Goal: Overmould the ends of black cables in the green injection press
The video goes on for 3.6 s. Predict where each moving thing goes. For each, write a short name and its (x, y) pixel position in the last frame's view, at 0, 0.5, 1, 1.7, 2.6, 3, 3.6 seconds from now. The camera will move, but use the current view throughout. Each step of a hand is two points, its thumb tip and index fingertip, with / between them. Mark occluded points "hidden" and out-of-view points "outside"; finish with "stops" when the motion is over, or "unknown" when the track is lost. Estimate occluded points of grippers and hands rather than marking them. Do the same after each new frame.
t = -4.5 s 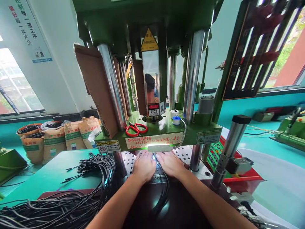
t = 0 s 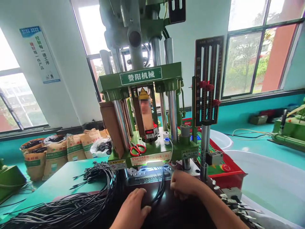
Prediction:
bunch of black cables: (161, 188) (158, 181) (143, 178) (151, 181) stops
bunch of black cables: hidden hidden hidden (147, 215) (158, 210) (145, 216) (154, 213)
left hand: (148, 207)/(148, 192) (141, 205)/(145, 204) outside/(162, 220) (135, 212)/(141, 217) (137, 226)/(143, 216) (137, 226)/(143, 213) (135, 222)/(142, 216)
right hand: (172, 188)/(175, 194) (166, 196)/(160, 193) (147, 199)/(132, 186) (156, 225)/(153, 219) (158, 220)/(160, 217) (155, 209)/(156, 210) (159, 222)/(159, 216)

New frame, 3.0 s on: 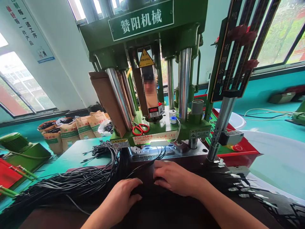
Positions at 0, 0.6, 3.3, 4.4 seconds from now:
bunch of black cables: (147, 190) (156, 187) (173, 204) (184, 206)
long metal fixture bar: (147, 156) (147, 156) (166, 157) (195, 178)
left hand: (139, 197)/(144, 186) (137, 194)/(144, 189) (187, 212)/(183, 203) (197, 213)/(190, 208)
right hand: (156, 185)/(158, 185) (160, 195)/(160, 190) (180, 165)/(176, 159) (207, 200)/(199, 183)

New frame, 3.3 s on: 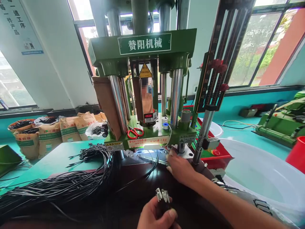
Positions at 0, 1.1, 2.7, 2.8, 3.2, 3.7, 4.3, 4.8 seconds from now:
bunch of black cables: (163, 202) (173, 202) (173, 200) (173, 200) (167, 198) (171, 202) (167, 198) (167, 197)
long metal fixture bar: (157, 160) (183, 178) (176, 177) (177, 178) (179, 180) (177, 184) (182, 183) (179, 187)
left hand: (176, 207)/(172, 201) (184, 206)/(178, 204) (191, 200)/(185, 214) (190, 201)/(185, 211) (180, 194)/(176, 201) (186, 201)/(181, 211) (177, 200)/(175, 197) (182, 197)/(178, 205)
right hand: (170, 167)/(166, 162) (191, 196)/(186, 182) (188, 190)/(181, 181) unknown

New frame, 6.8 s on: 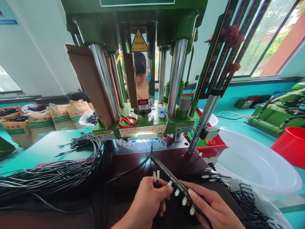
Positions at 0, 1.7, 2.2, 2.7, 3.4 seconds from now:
bunch of black cables: (161, 186) (163, 190) (172, 198) (171, 199) (177, 179)
long metal fixture bar: (176, 183) (182, 183) (181, 185) (180, 187) (180, 165)
left hand: (174, 186)/(170, 192) (156, 175)/(158, 177) (163, 179)/(164, 188) (163, 177)/(163, 186) (145, 135)/(143, 137)
right hand: (188, 190)/(176, 184) (197, 192)/(186, 186) unknown

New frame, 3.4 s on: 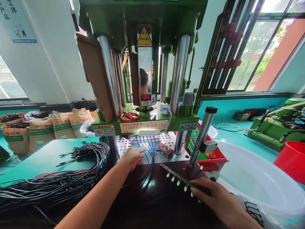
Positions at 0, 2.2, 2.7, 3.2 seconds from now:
bunch of black cables: (151, 165) hidden (91, 150) hidden
bunch of black cables: (180, 194) (172, 189) (172, 189) (177, 192)
long metal fixture bar: (146, 138) (143, 154) (144, 159) hidden
right hand: (191, 187)/(189, 188) (159, 145)/(158, 150) (154, 157)/(156, 157) (205, 191)/(199, 182)

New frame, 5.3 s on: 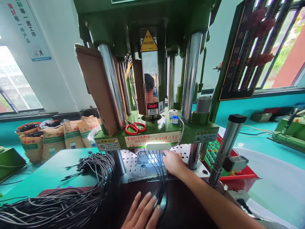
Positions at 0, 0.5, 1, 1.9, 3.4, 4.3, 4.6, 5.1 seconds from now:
bunch of black cables: (162, 181) (163, 179) (154, 195) (153, 195) (163, 188) (163, 185) (163, 182) (163, 179)
left hand: (155, 219)/(162, 205) (147, 177)/(150, 162) (143, 161)/(148, 152) (142, 162)/(149, 151) (150, 160)/(156, 152) (154, 157)/(157, 153) (150, 159)/(151, 156) (152, 160)/(152, 153)
right hand: (165, 156)/(163, 153) (166, 154)/(163, 153) (150, 157)/(149, 155) (147, 155)/(147, 155) (161, 154)/(158, 151) unknown

